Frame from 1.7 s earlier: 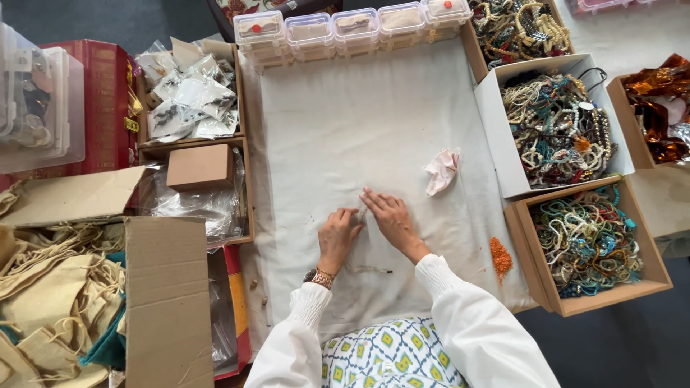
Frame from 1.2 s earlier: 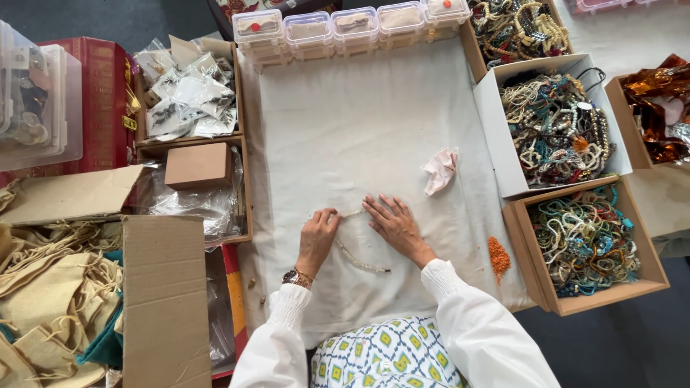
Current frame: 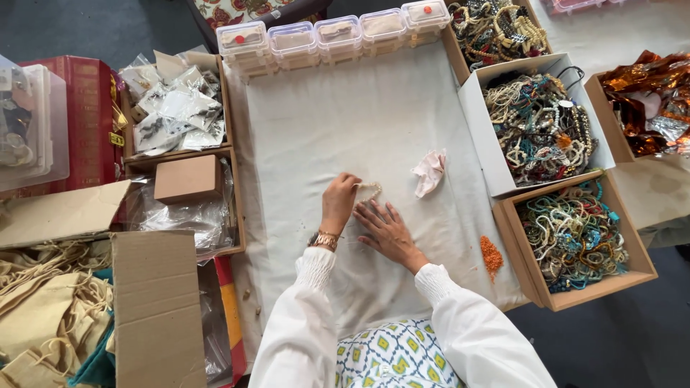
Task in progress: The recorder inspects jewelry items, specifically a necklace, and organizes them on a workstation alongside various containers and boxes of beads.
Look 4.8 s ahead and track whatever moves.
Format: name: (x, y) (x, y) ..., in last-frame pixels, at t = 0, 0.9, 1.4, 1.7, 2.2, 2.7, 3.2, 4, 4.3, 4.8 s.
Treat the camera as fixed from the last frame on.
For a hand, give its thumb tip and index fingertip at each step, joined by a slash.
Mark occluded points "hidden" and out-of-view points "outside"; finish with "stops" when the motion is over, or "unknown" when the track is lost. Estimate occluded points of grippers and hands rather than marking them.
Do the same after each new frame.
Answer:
pale beaded necklace: (369, 191) (358, 186) (365, 194) (369, 198) (374, 206) (366, 227) (355, 232) (355, 230) (355, 225) (351, 234)
left hand: (357, 185)/(360, 181) (360, 213)/(362, 203) (358, 214)/(365, 205) (359, 212)/(364, 205) (361, 210)/(363, 205) (362, 209)/(358, 197) (354, 208)/(354, 197) (356, 214)/(347, 200) (357, 221)/(348, 202) (351, 233)/(349, 229)
right hand: (359, 239)/(356, 212) (374, 212)/(368, 194) (375, 204)/(375, 191) (380, 206)/(387, 202) (384, 220)/(396, 218) (361, 255)/(373, 251) (368, 239)/(365, 233) (370, 220)/(364, 203) (368, 218)/(359, 204) (362, 226)/(357, 208)

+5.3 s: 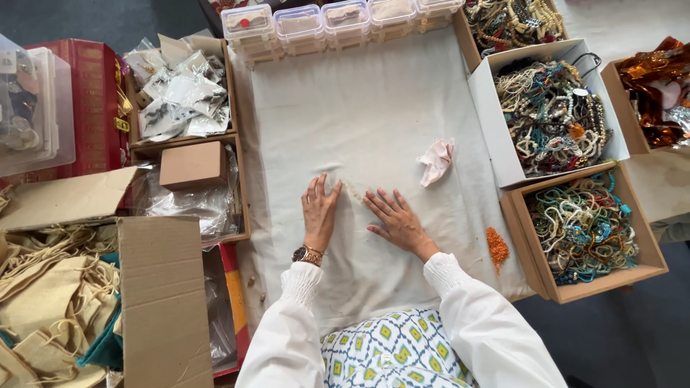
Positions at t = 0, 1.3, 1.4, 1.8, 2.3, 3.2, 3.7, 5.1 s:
pale beaded necklace: (354, 194) (391, 183) (391, 185) (372, 195) (379, 193) (372, 206) (364, 211) (365, 194)
left hand: (328, 200)/(338, 182) (388, 194)/(391, 193) (382, 191)/(392, 183) (359, 203)/(360, 193) (369, 202)/(371, 196) (369, 201)/(369, 195) (373, 219)/(358, 190) (353, 190)/(346, 189)
right hand: (368, 227)/(365, 197) (370, 233)/(372, 206) (370, 233)/(372, 206) (378, 213)/(379, 188) (391, 199)/(388, 190) (373, 222)/(373, 217) (371, 211)/(365, 191) (370, 219)/(372, 193)

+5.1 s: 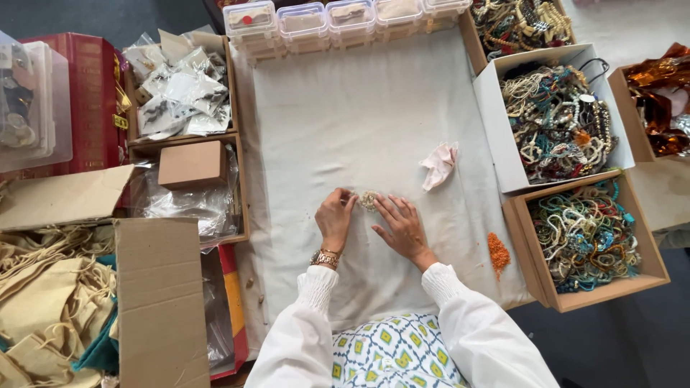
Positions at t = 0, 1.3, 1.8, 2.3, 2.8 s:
left hand: (356, 196)/(349, 195) (362, 202)/(358, 186) (371, 209)/(357, 185) stops
right hand: (373, 226)/(375, 199) (385, 205)/(381, 186) (383, 196)/(377, 186) (383, 197)/(374, 187) (379, 208)/(374, 189)

